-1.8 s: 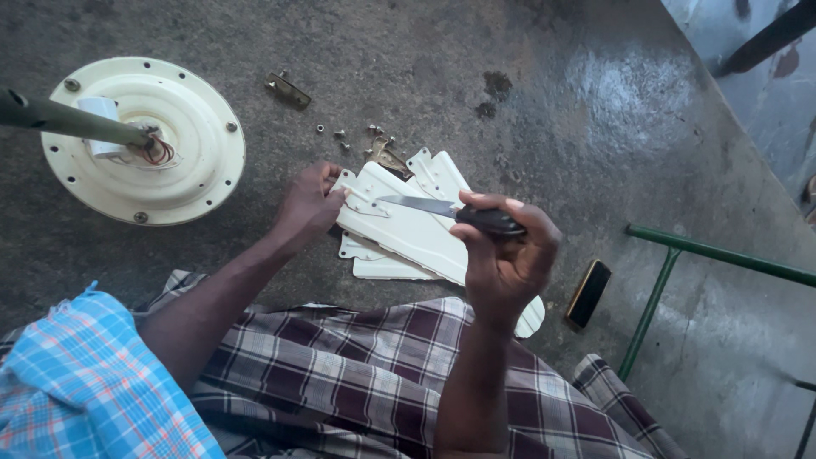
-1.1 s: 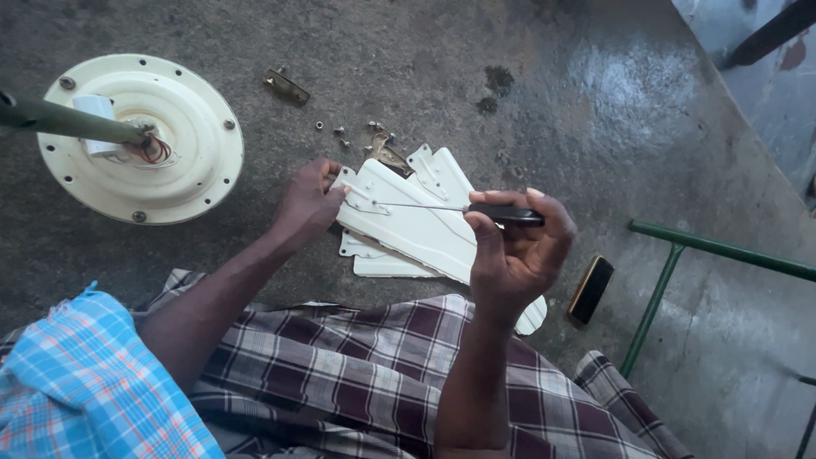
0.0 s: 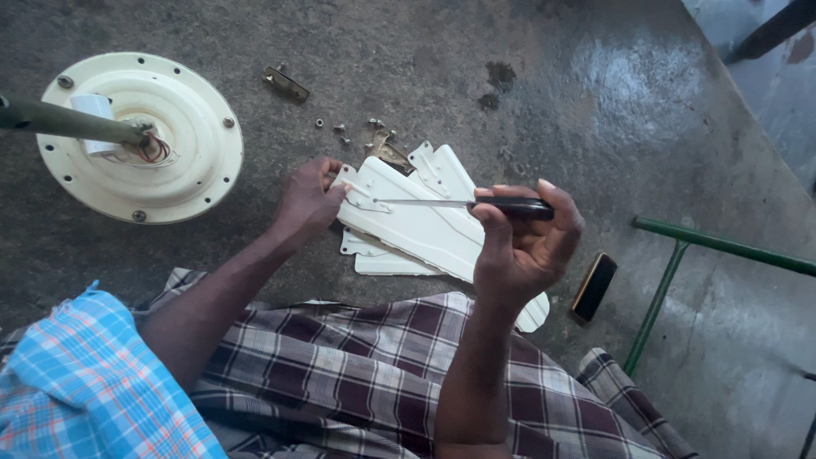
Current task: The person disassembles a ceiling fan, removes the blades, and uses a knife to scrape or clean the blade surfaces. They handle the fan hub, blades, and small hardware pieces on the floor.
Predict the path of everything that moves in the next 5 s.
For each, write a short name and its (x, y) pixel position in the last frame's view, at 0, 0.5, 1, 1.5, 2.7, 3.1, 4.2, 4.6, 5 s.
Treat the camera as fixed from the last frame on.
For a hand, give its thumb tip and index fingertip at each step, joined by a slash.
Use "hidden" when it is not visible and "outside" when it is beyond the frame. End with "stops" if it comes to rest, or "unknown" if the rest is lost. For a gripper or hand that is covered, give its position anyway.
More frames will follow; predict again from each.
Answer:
black-handled knife: (469, 204) (460, 205) (439, 203) (437, 209) (454, 200) (457, 208) (451, 213) stops
right hand: (483, 202)/(541, 189) (471, 206)/(527, 187) (452, 205)/(490, 185) (455, 210)/(486, 187) (490, 214)/(519, 188) (504, 205)/(518, 185) (500, 211)/(513, 194) (485, 218)/(500, 191) (481, 212)/(499, 198)

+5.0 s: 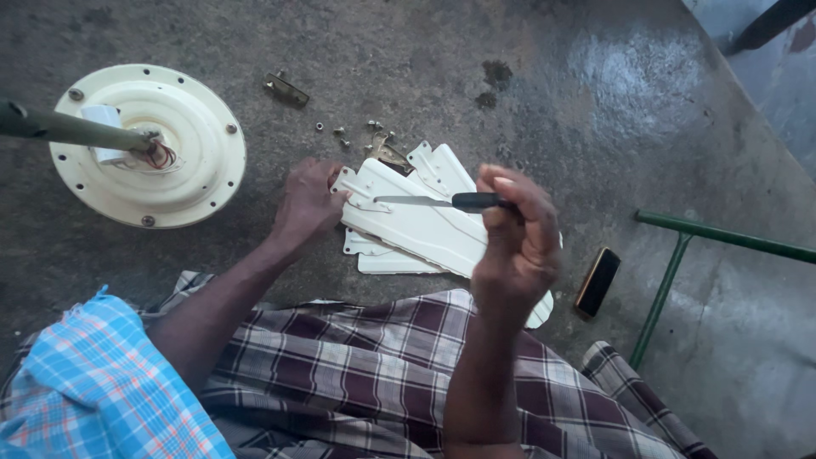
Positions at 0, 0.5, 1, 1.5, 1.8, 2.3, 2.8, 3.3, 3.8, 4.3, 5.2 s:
black-handled knife: (449, 201) (456, 204) (463, 206) (535, 227) (511, 226) (496, 235) (512, 180) (458, 131) (450, 132) stops
white fan blade: (440, 236) (441, 237) (443, 239) (453, 241) (443, 235) (439, 240) (452, 244) stops
left hand: (349, 194)/(341, 174) (346, 194)/(340, 175) (349, 199)/(340, 167) (364, 209)/(373, 202) (344, 209)/(361, 186) (351, 209)/(358, 194) (363, 199)/(345, 164) (361, 195)/(352, 183) (372, 188)/(365, 185) (373, 193)/(372, 191) (371, 194)/(377, 198)
right hand: (481, 206)/(497, 190) (500, 210)/(512, 170) (506, 208)/(525, 193) (592, 230)/(619, 228) (572, 227)/(596, 228) (554, 227)/(576, 232) (599, 195)/(613, 202) (515, 164)/(513, 165) (480, 179)/(483, 180) (388, 214)/(391, 213) (387, 217)/(393, 219)

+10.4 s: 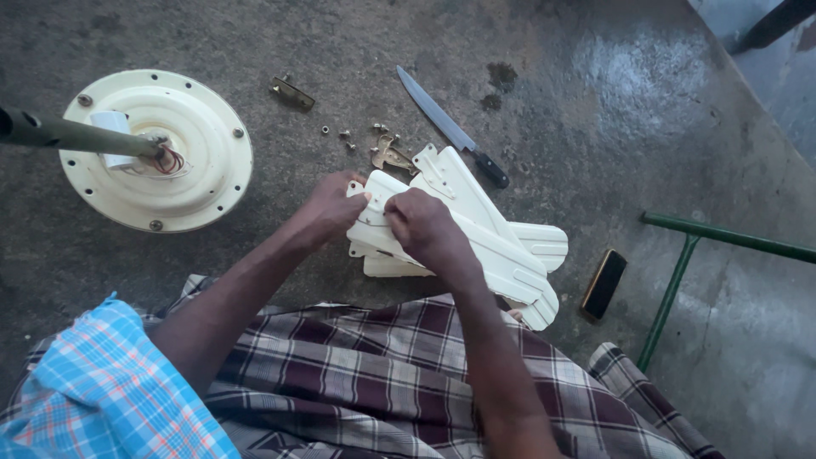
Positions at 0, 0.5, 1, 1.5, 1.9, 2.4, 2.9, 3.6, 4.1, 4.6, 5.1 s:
brass T-shaped bracket: hidden hidden hidden hidden hidden hidden hidden (359, 176) (360, 180) (334, 174) (318, 152)
small metal screw: (385, 212) (395, 233) (404, 202) (369, 142) (353, 106) stops
left hand: (368, 197)/(370, 189) (366, 192)/(368, 188) (364, 192)/(367, 189) (363, 194)/(364, 188) (363, 189)/(366, 188) (361, 164)/(371, 187) (315, 132)/(360, 169) (335, 149)/(337, 156) (338, 178)/(350, 166) (310, 182)/(314, 163) (373, 193)/(371, 188)
right hand: (389, 216)/(392, 212) (396, 234)/(398, 228) (403, 203)/(406, 202) (372, 151)/(368, 138) (378, 260)/(394, 167) (376, 248)/(389, 166) (374, 243)/(389, 159) (402, 238)/(424, 164) (403, 237)/(425, 163) (392, 243)/(411, 168) (391, 248)/(400, 176)

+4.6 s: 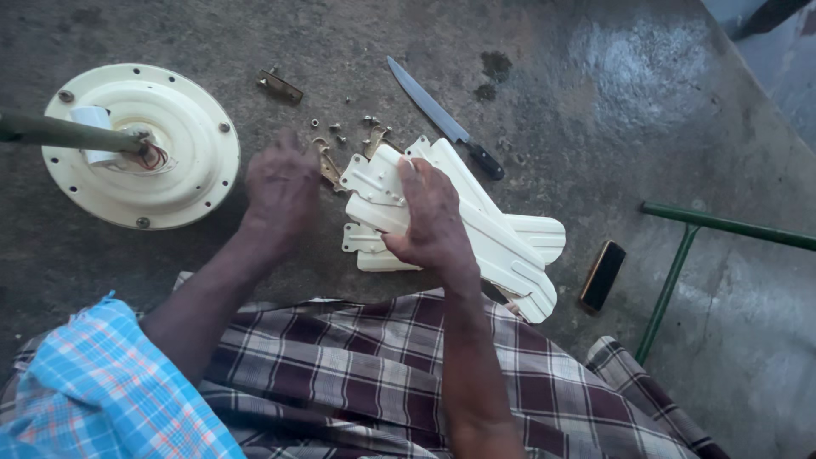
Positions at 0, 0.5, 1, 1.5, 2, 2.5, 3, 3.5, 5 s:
white fan blade: (449, 229) (449, 235) (445, 233) (419, 228) (421, 229) (419, 223) (424, 222) (429, 232) (502, 184)
brass T-shaped bracket: (328, 167) (302, 159) stops
left hand: (302, 176)/(305, 156) (366, 185)/(364, 181) (351, 174)/(353, 175) (333, 166)/(348, 169) (332, 177)/(349, 178) (329, 146)/(335, 151) (324, 143)/(337, 141) (312, 138)/(335, 134) (335, 186)/(330, 183)
right hand: (387, 236)/(404, 159) (386, 242)/(393, 167) (403, 261)/(410, 179) (411, 247)/(406, 188) (424, 263)/(423, 191) (420, 263)/(424, 187) (437, 265)/(440, 178) (439, 272)/(443, 186) (475, 224)/(535, 165)

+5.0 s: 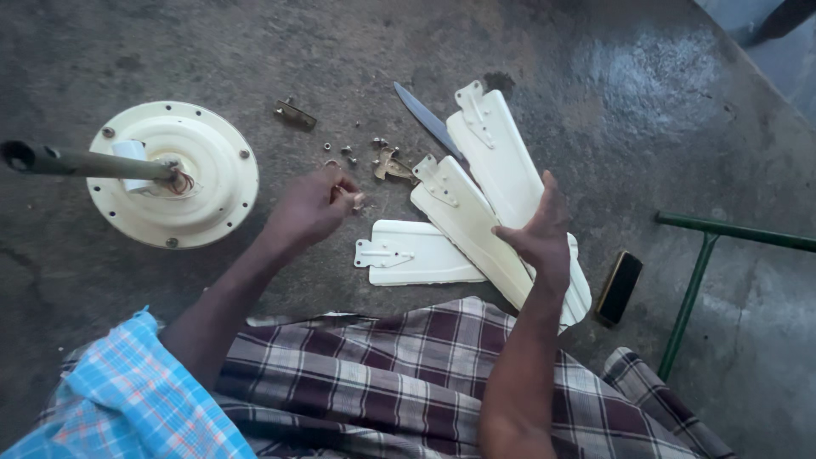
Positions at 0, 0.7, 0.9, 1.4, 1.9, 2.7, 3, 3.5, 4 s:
white fan blade: (516, 191) (535, 170) (534, 169) (524, 166) stops
white fan blade: (482, 235) (482, 235) (482, 235) (482, 235) (481, 240) (481, 239) (483, 241) (461, 237) (417, 228)
left hand: (357, 197)/(352, 195) (370, 239)/(365, 227) (369, 238)/(365, 228) (369, 238)/(364, 226) (378, 232)/(371, 219) (385, 225)/(373, 210) (391, 228)/(372, 201) (393, 219)/(375, 196) (343, 199)/(351, 197)
right hand: (493, 232)/(549, 173) (512, 204)/(563, 144) (513, 201)/(562, 144) (510, 189)/(535, 169) (469, 211)/(489, 194) (440, 243)/(472, 182) (446, 230)/(472, 190) (444, 198)/(441, 180) (475, 177)/(483, 153)

